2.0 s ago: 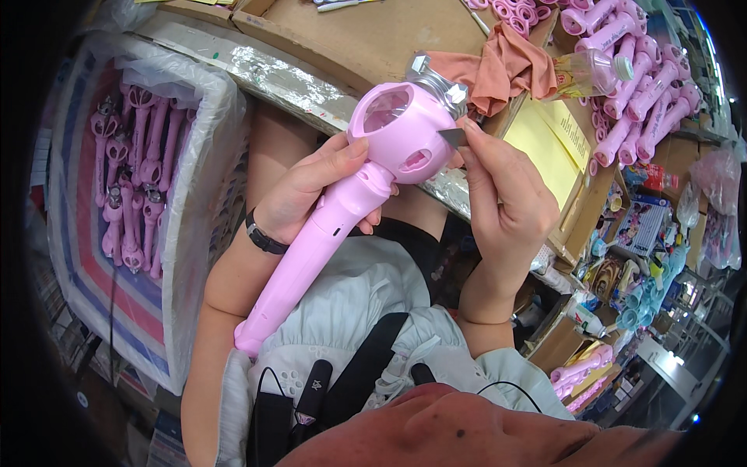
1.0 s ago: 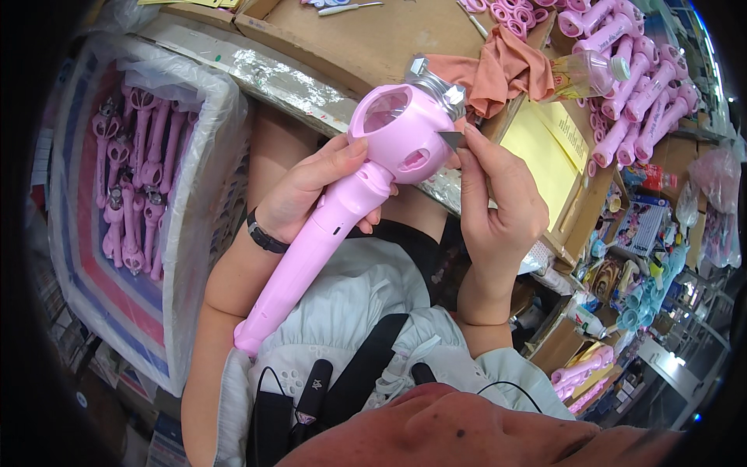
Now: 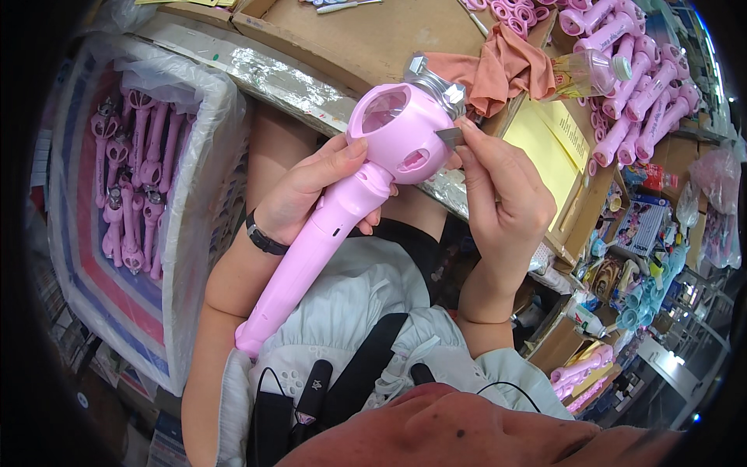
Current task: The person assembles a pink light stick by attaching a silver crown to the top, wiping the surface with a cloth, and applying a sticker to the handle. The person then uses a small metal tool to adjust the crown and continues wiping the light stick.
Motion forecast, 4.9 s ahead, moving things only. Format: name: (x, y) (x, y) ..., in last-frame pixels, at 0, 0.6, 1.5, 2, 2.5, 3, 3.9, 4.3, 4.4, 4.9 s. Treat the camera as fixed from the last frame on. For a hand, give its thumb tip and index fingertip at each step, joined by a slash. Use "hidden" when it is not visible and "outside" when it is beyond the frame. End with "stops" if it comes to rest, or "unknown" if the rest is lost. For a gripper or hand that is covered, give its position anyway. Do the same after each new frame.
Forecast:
small metal blade: (449, 137) (451, 137) (449, 137) (445, 140) (453, 139) (449, 138) (459, 142) (448, 134) (447, 134) (475, 145)
right hand: (462, 152)/(466, 129) (461, 152)/(469, 131) (460, 152)/(467, 128) (454, 159)/(460, 137) (461, 156)/(468, 135) (458, 153)/(465, 132) (459, 161)/(470, 140) (457, 150)/(465, 129) (456, 150)/(463, 128) (465, 159)/(478, 142)

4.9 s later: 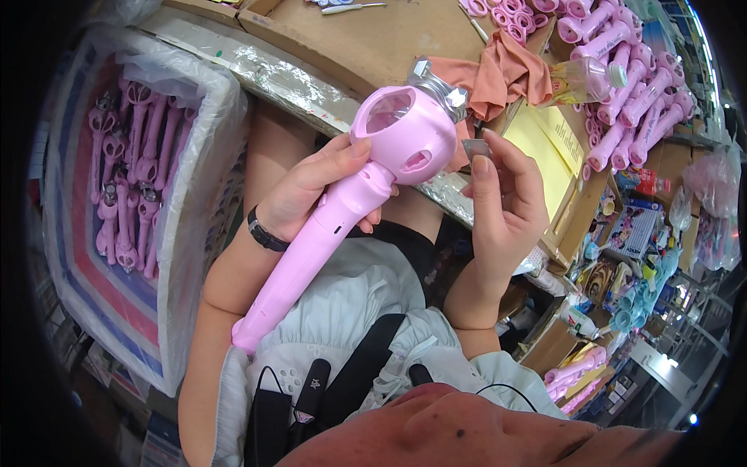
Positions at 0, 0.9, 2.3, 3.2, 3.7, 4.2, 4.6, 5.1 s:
small metal blade: (475, 148) (445, 154) (427, 160) stops
right hand: (466, 162)/(478, 145) (443, 180)/(441, 152) (437, 201)/(440, 162) stops

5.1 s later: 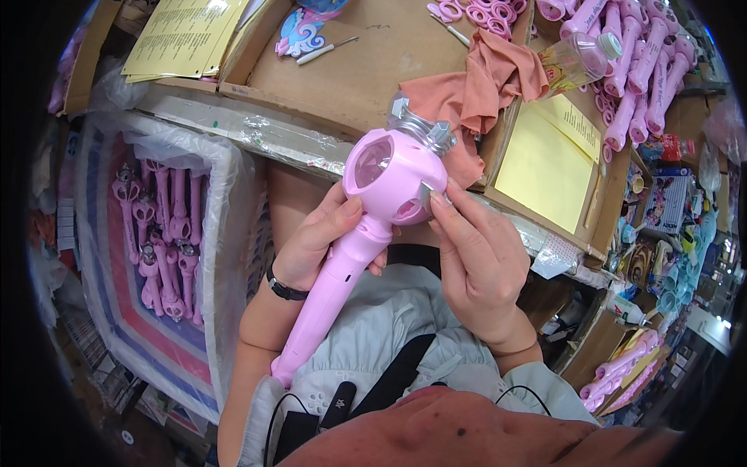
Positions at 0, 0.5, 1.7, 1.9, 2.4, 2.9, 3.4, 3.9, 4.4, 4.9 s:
small metal blade: (426, 195) (442, 193) (434, 190) stops
right hand: (439, 229)/(437, 198) (453, 219)/(451, 197) (445, 206)/(445, 185) (445, 205)/(444, 184) (448, 206)/(444, 185) (449, 204)/(446, 182) (455, 205)/(449, 184) stops

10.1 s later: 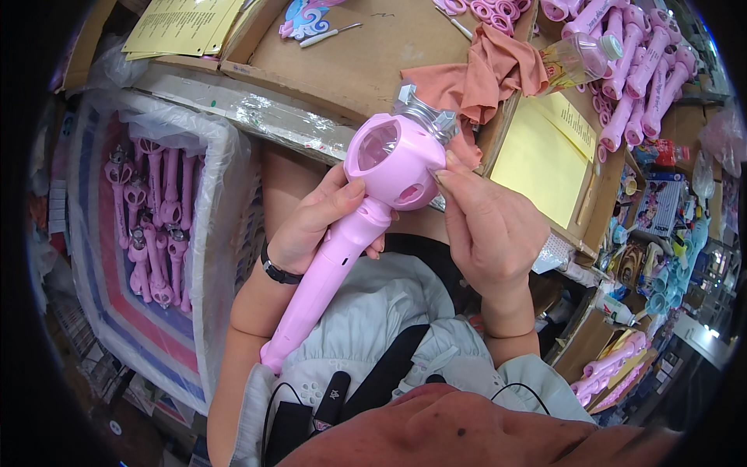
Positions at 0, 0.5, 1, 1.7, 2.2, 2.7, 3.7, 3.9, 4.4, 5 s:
right hand: (460, 193)/(452, 171) (458, 191)/(451, 171) (449, 186)/(450, 176) (454, 192)/(453, 172) (453, 188)/(452, 172) (451, 187)/(451, 175) (453, 190)/(452, 169) (452, 190)/(450, 173) (449, 189)/(450, 174) (446, 187)/(449, 171)

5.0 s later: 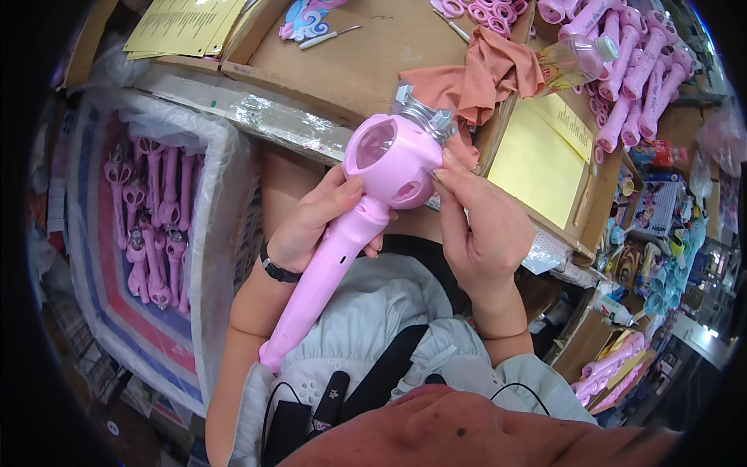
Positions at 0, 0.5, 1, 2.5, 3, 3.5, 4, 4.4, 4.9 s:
small metal blade: (432, 174) (437, 170) (454, 160) (429, 150) (483, 189) (460, 191) hidden hidden hidden
salmon-orange cloth: (470, 82) (470, 82) (470, 82) (470, 82) (470, 82) (470, 82) (448, 100) (458, 120) (465, 122)
left hand: (353, 183)/(376, 163) (351, 182)/(375, 162) (351, 183)/(375, 163) (354, 183)/(376, 161) (351, 182)/(375, 161) (350, 184)/(374, 165) (351, 174)/(378, 162) (353, 175)/(380, 158) (339, 162)/(383, 175)
right hand: (443, 186)/(446, 170) (441, 185)/(447, 171) (450, 176)/(458, 161) (448, 156)/(450, 136) (478, 195)/(482, 185) (467, 195)/(472, 183) (421, 178)/(414, 162) (417, 200)/(403, 185) (477, 175)/(465, 163)

